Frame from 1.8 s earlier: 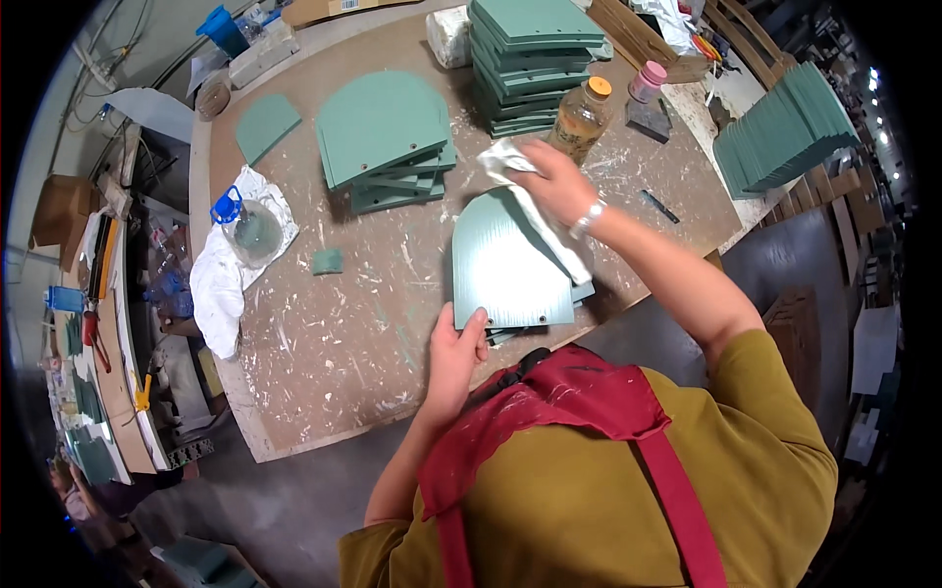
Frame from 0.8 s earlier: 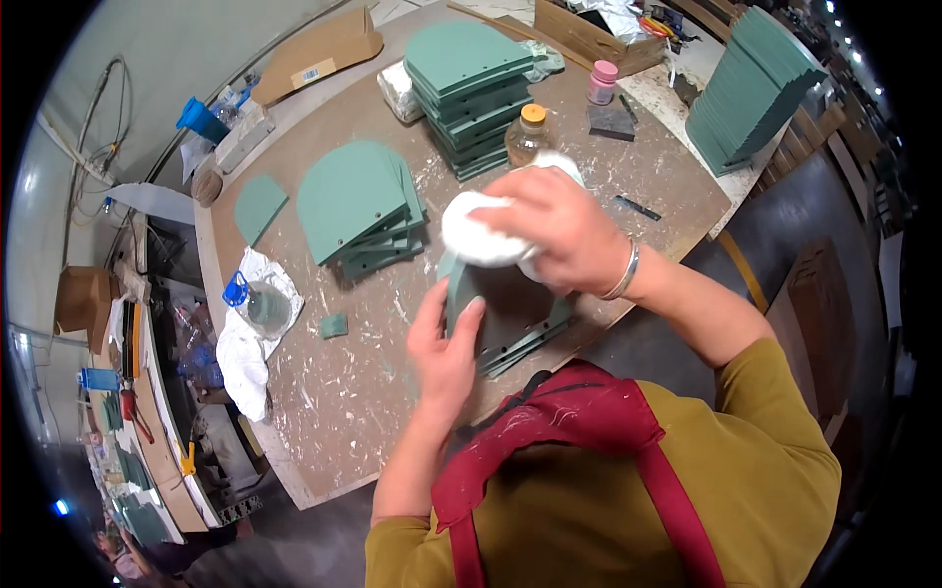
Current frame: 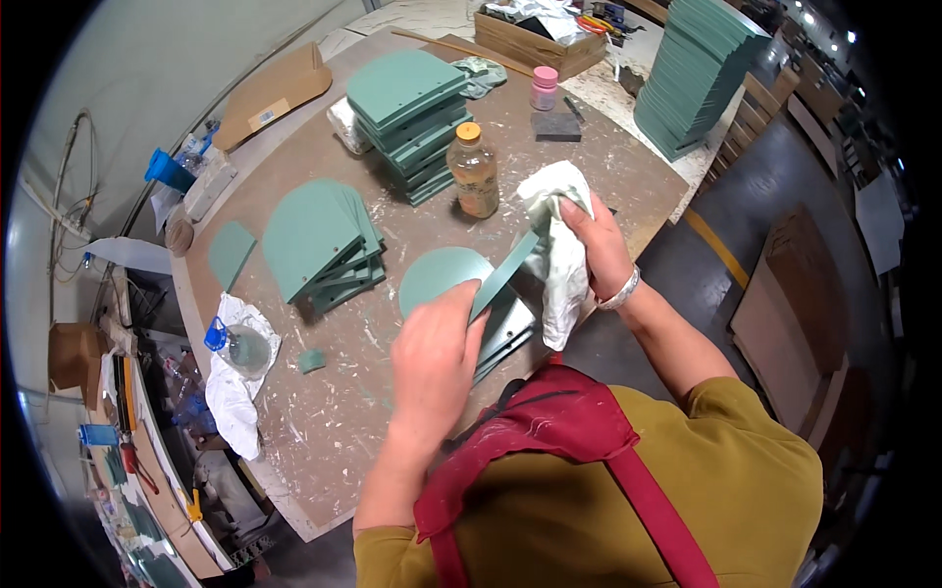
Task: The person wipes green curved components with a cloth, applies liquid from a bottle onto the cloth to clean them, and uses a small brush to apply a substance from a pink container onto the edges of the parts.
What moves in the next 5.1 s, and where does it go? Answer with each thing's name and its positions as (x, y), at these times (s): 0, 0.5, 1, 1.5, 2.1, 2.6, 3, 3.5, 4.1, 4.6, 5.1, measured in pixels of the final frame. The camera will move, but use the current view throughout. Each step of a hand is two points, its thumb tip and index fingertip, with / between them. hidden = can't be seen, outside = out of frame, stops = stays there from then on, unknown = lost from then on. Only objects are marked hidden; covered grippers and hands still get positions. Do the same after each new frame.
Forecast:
white wiping cloth: (561, 243) (545, 257) (518, 256) (518, 272) (516, 307) (371, 232) (479, 414) (472, 325) (489, 338) (567, 270) (441, 232)
green arched panel: (503, 275) (469, 304) (475, 291) (463, 321) (409, 306) (371, 351) (281, 374) (290, 393) (286, 258) (309, 227) (309, 227)
left hand: (481, 316)/(475, 290) (448, 341)/(427, 325) (437, 309)/(421, 303) (426, 338)/(422, 317) (319, 297)/(335, 276) (309, 281)/(350, 291) (271, 339)/(277, 339) (280, 333)/(298, 334) (214, 239)/(240, 236) (319, 221)/(306, 206) (539, 345)/(542, 308)
right hand: (558, 208)/(544, 191) (542, 222)/(536, 205) (508, 265)/(491, 250) (517, 299)/(500, 262) (519, 299)/(506, 268) (413, 274)/(373, 240) (501, 388)/(466, 390) (474, 305)/(449, 285) (474, 309)/(459, 300) (570, 222)/(555, 217) (418, 286)/(407, 282)

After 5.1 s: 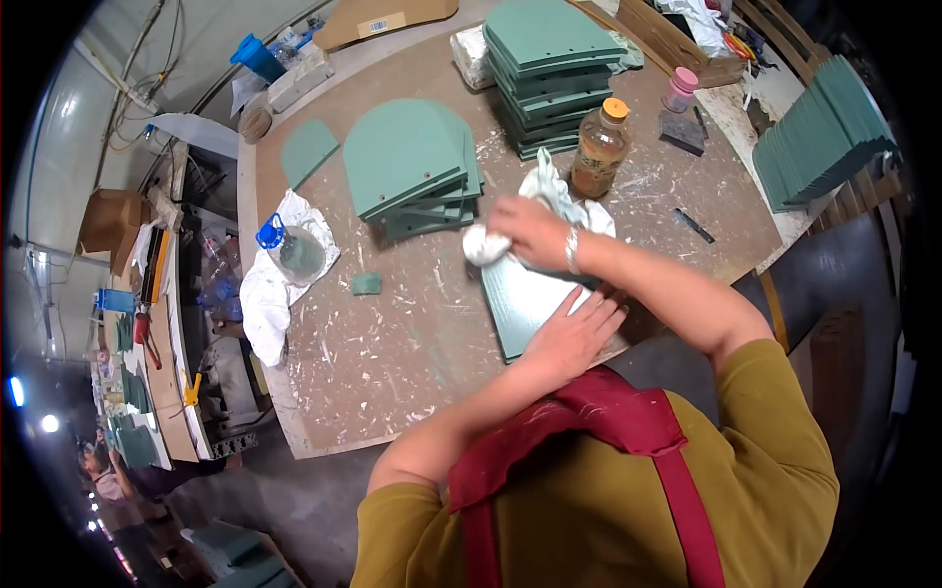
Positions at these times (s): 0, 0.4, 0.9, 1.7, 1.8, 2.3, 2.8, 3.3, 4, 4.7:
white wiping cloth: (548, 198) (641, 223) (662, 112) (674, 220) (660, 225) (666, 229) (667, 219) (663, 259) (608, 291) (587, 315)
plastic bottle with orange cap: (599, 150) (599, 150) (602, 140) (611, 174) (579, 168) (594, 170) (617, 136) stops
left hand: (603, 345)/(619, 309) (554, 266)/(560, 257) (610, 174)/(571, 117) (610, 189)/(633, 150) (592, 182)/(617, 146) (584, 175)/(620, 154) (628, 155)/(604, 113) (482, 309)/(468, 326) (524, 264)/(506, 218) (549, 246)/(544, 212)
right hand: (506, 244)/(496, 237) (648, 206)/(636, 188) (670, 103)/(660, 80) (701, 200)/(683, 185) (691, 206)/(670, 193) (694, 212)/(672, 197) (698, 196)/(672, 183) (680, 244)/(663, 230) (625, 309)/(613, 291) (571, 346)/(561, 332)

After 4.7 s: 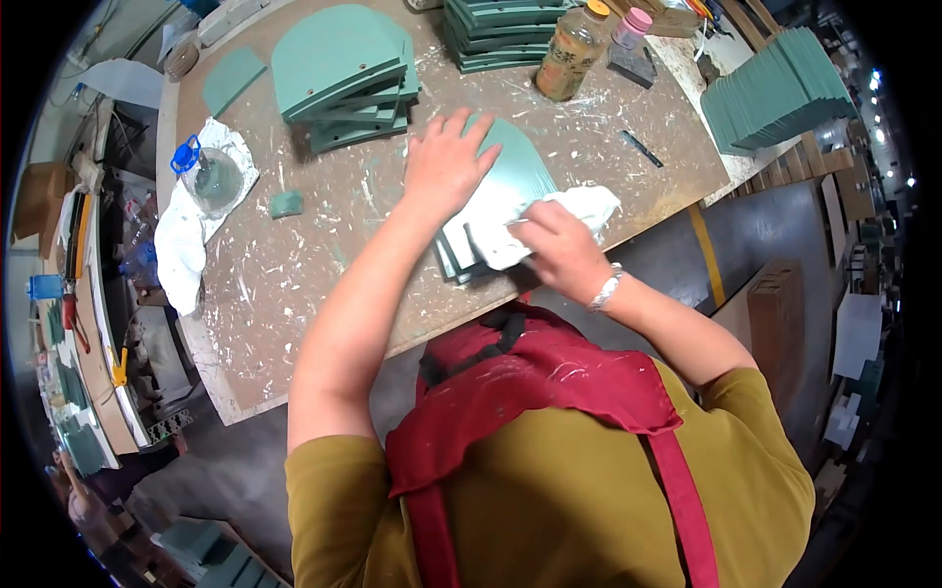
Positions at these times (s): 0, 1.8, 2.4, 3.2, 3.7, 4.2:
white wiping cloth: (537, 220) (493, 131) (566, 122) (547, 119) (532, 100) (521, 130)
green arched panel: (500, 188) hidden (490, 164) (468, 173) (451, 128) (442, 181)
left hand: (492, 151)/(486, 117) (462, 209)/(446, 177) (473, 201)/(464, 172) (461, 215)/(450, 192) (496, 205)/(487, 167) (443, 225)/(433, 198)
right hand: (521, 257)/(509, 238) (492, 216)/(469, 182) (570, 105)/(550, 86) (547, 117)/(528, 102) (526, 173)/(517, 126) (523, 111)/(498, 98)

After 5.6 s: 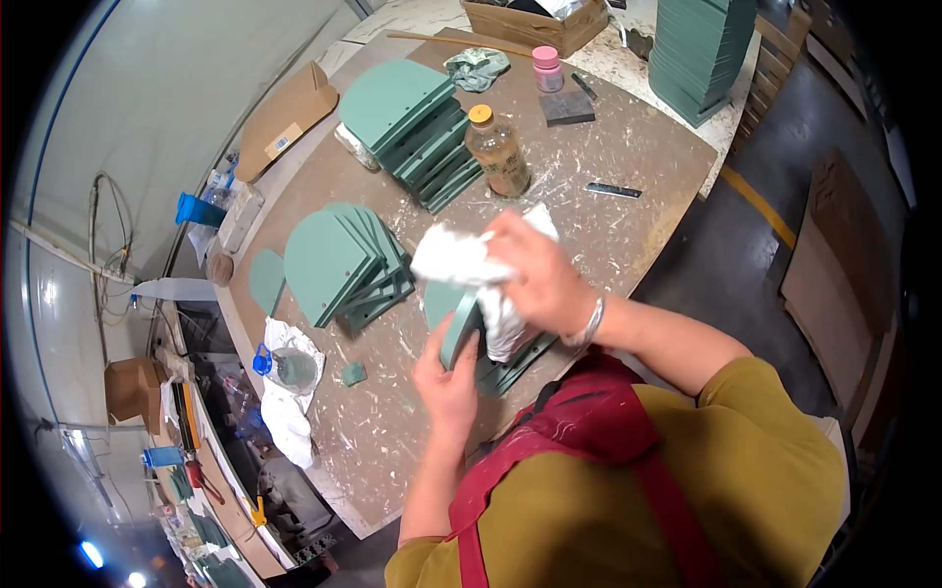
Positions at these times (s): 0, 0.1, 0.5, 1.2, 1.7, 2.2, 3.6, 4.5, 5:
white wiping cloth: (471, 265) (524, 271) (555, 291) (576, 233) (580, 224) (582, 198) (586, 211) (432, 271) (529, 254)
green arched panel: (462, 326) (483, 311) (486, 311) (461, 312) (492, 318) (492, 318) (492, 318) (483, 332) (483, 323)
left hand: (470, 339)/(455, 316) (474, 338)/(462, 315) (475, 339)/(463, 315) (411, 311)/(401, 293) (449, 251)/(428, 230) (524, 162)/(482, 136) (502, 196)/(464, 168) (466, 327)/(441, 300) (448, 354)/(420, 332)
right hand: (499, 272)/(483, 254) (519, 253)/(509, 244) (547, 258)/(546, 251) (575, 205)/(561, 204) (596, 186)/(565, 194) (597, 178)/(573, 178) (603, 184)/(580, 187) (485, 293)/(458, 264) (537, 270)/(516, 240)

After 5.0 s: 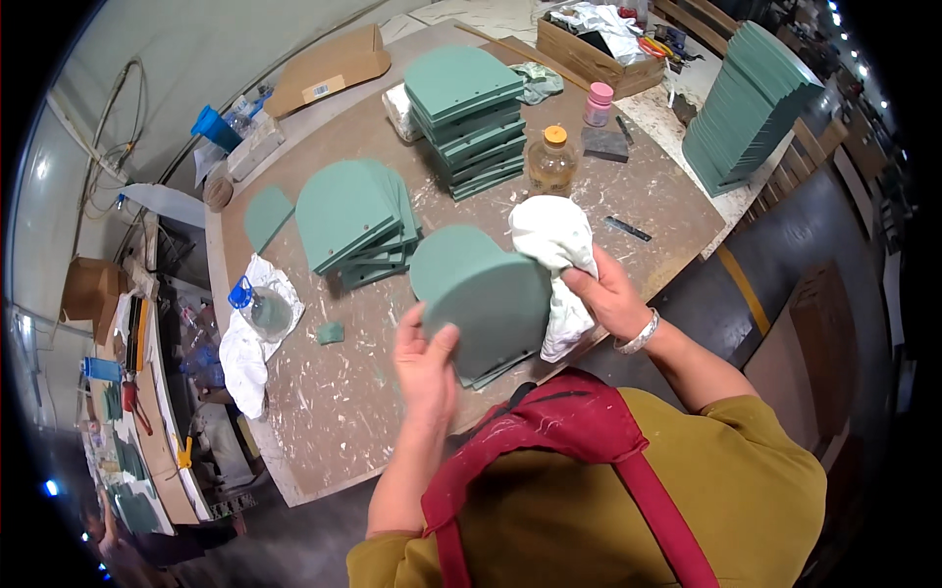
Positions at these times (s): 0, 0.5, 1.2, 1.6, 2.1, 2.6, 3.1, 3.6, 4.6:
white wiping cloth: (558, 257) (443, 280) (459, 251) (527, 303) (403, 350) (429, 234) (465, 381) (553, 295) (565, 282)
green arched panel: (489, 312) (471, 308) (442, 302) (341, 305) (425, 356) (436, 370) (407, 359) (347, 275) (335, 204)
left hand: (454, 330)/(431, 301) (455, 315)/(439, 292) (451, 306)/(439, 279) (288, 299)/(302, 278) (362, 315)/(372, 290) (357, 317)/(397, 320) (363, 333)/(390, 321) (284, 275)/(291, 278) (409, 305)/(408, 315)
right hand: (563, 273)/(549, 241) (482, 284)/(466, 258) (494, 269)/(474, 227) (530, 294)/(513, 268) (434, 347)/(401, 320) (420, 218)/(403, 211) (510, 398)/(477, 383) (571, 270)/(550, 258) (576, 261)/(561, 251)

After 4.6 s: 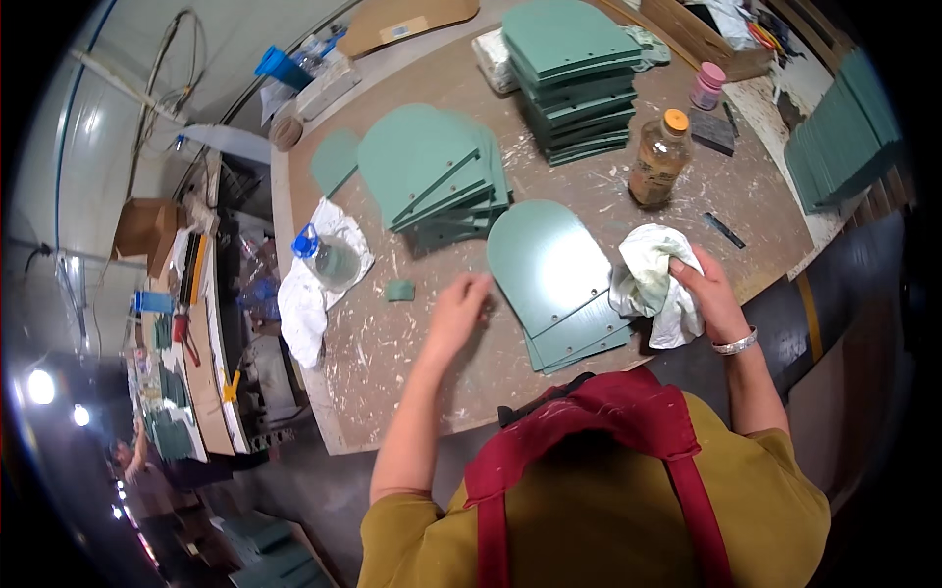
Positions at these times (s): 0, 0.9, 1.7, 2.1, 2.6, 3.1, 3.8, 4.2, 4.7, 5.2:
white wiping cloth: (656, 282) (660, 254) (646, 243) (620, 281) (597, 295) (574, 291) (538, 267) (550, 256) (657, 288) (620, 297)
green arched panel: (548, 265) (540, 303) (598, 295) (589, 312) (579, 331) (616, 233) (605, 228) (578, 332) (592, 330) (582, 347)
left hand: (487, 277)/(485, 287) (524, 330)/(511, 299) (585, 342)/(575, 298) (588, 328)/(582, 299) (594, 326)/(593, 298) (582, 321)/(577, 295) (565, 305)/(555, 278) (552, 304)/(544, 278) (561, 346)/(559, 317) (562, 324)/(556, 304)
right hand: (672, 262)/(658, 246) (669, 259)/(659, 230) (651, 203)/(632, 179) (590, 328)/(565, 305) (602, 307)/(578, 267) (590, 303)/(591, 280) (567, 277)/(564, 258) (578, 281)/(566, 258) (659, 277)/(648, 247) (623, 307)/(618, 265)

